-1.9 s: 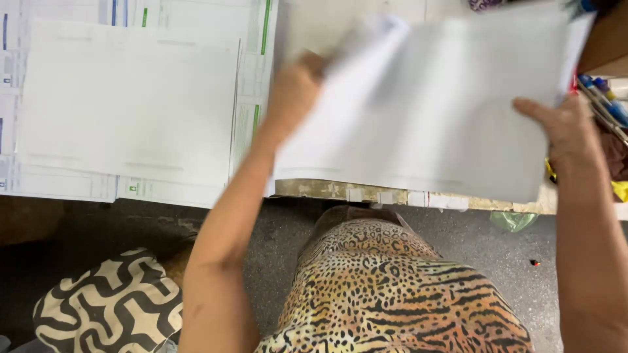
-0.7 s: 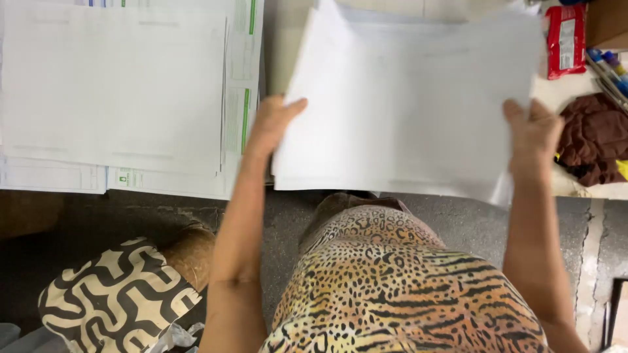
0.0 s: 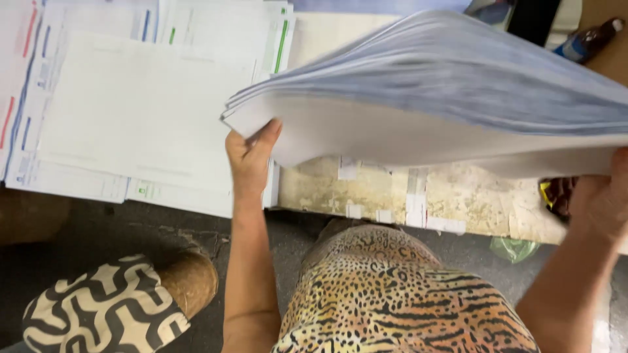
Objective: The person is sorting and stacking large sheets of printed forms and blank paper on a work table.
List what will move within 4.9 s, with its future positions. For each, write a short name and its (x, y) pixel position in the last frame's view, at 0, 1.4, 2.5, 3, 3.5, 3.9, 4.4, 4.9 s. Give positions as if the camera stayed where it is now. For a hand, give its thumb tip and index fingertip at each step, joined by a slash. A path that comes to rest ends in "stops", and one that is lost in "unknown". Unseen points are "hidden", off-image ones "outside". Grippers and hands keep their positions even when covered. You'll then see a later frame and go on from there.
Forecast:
stack of large white paper sheets: (432, 103) (392, 160) (459, 124) (462, 111) (454, 106) (404, 126) (396, 135) (404, 147)
left hand: (281, 120)/(279, 110) (340, 135)/(348, 106) (291, 114)/(290, 109) (312, 97)/(288, 47) (310, 29)/(317, 27) (363, 70)/(353, 56) (346, 78)/(338, 56) (362, 97)/(383, 78)
right hand: (609, 149)/(614, 130) (443, 193)/(441, 145) outside (593, 152)/(603, 142) (494, 206)/(477, 195) (402, 228)/(385, 195) (440, 112)/(454, 91) (448, 109)/(456, 86)

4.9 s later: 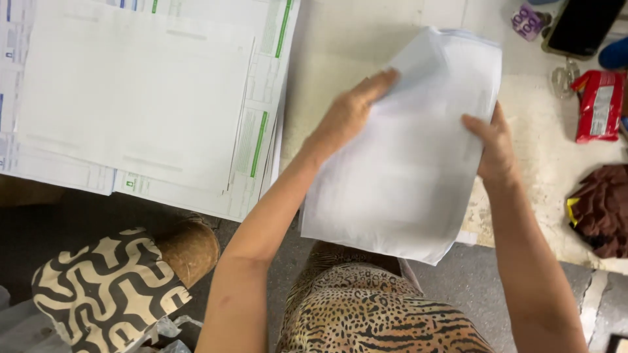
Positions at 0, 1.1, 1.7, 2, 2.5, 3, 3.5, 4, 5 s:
stack of large white paper sheets: (407, 157) (439, 111) (519, 46) (486, 62) (454, 109) (405, 143) (415, 151) (422, 147) (527, 121)
left hand: (366, 97)/(391, 78) (333, 29)/(339, 48) outside (379, 25)/(371, 21) (380, 30)/(363, 16) (381, 119)/(373, 81) (377, 136)/(377, 90) (366, 113)/(363, 114) (372, 82)/(372, 76)
right hand: (461, 119)/(474, 91) (595, 76)/(586, 49) outside outside (597, 84)/outside (460, 141)/(477, 94) (474, 134)/(506, 102) (495, 127)/(490, 130) outside

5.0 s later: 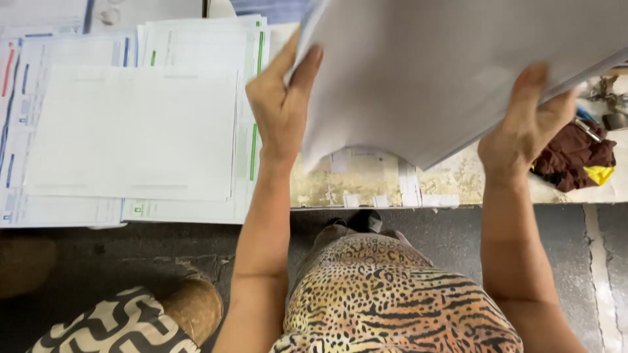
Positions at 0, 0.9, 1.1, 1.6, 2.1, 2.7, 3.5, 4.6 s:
stack of large white paper sheets: (427, 64) (412, 128) (394, 138) (388, 144) (385, 146) (432, 100) (411, 103) (372, 133)
left hand: (312, 52)/(314, 53) (277, 135)/(289, 142) (304, 150)/(294, 145) (296, 147)/(303, 114) (304, 135)/(298, 146) (291, 127)/(289, 124) (281, 108)/(279, 98) (297, 122)/(295, 112)
right hand: (538, 76)/(527, 88) (450, 162)/(465, 154) (475, 180)/(467, 168) (463, 148)/(466, 149) (462, 153)/(460, 150) (559, 135)/(573, 118) (524, 121)/(546, 110) (316, 101)/(310, 80)

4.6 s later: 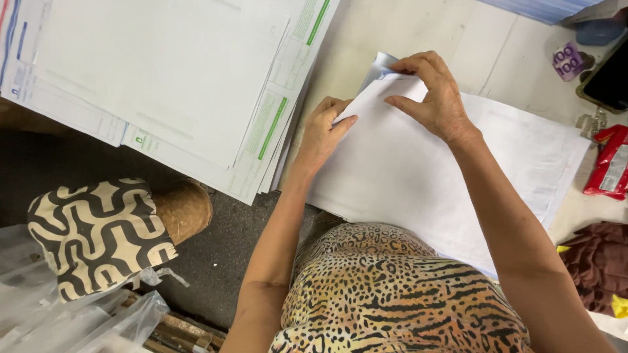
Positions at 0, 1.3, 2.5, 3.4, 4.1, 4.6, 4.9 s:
stack of large white paper sheets: (442, 172) (446, 165) (439, 206) (438, 185) (496, 223) (521, 215) (501, 165)
left hand: (355, 119)/(355, 104) (329, 78)/(347, 91) (359, 164)/(390, 141) (361, 152)/(357, 135) (302, 158)/(304, 159) (328, 177)/(317, 124) (352, 110)/(349, 89)
right hand: (390, 102)/(394, 73) (405, 109)/(413, 81) (513, 244)/(518, 214) (535, 218)/(551, 211) outside outside outside

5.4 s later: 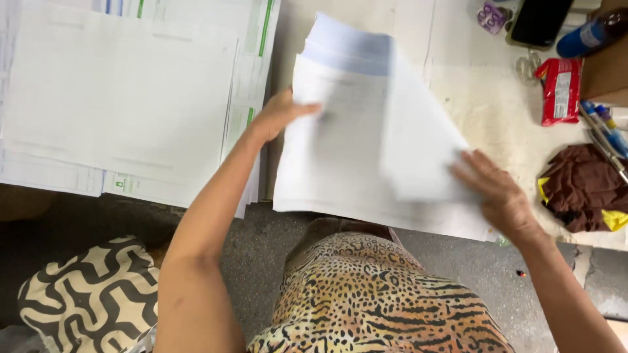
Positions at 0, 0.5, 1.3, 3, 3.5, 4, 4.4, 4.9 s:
stack of large white paper sheets: (378, 137) (425, 148) (415, 149) (422, 116) (409, 121) (413, 127) (409, 133) (415, 130)
left hand: (319, 110)/(314, 91) (336, 175)/(332, 117) (308, 129)/(309, 136) unknown
right hand: (480, 183)/(458, 167) (525, 138)/(536, 115) (531, 147)/(528, 159) (459, 198)/(477, 185) (453, 206)/(450, 187) (452, 178)/(469, 155) (466, 130)/(467, 105) (473, 115)/(471, 103)

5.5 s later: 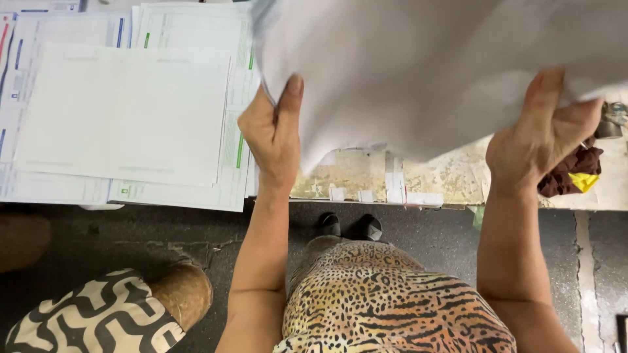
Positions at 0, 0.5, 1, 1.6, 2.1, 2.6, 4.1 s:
stack of large white paper sheets: (417, 64) (411, 53) (462, 47) (408, 144) (404, 141) (406, 117) (420, 137)
left hand: (295, 82)/(307, 80) (297, 34)/(311, 42) unknown
right hand: (544, 69)/(544, 69) (534, 47)/(544, 49) (528, 47)/(541, 34) (485, 175)/(490, 166) (484, 154)/(492, 143) (511, 141)/(506, 145) (480, 127)/(487, 123)

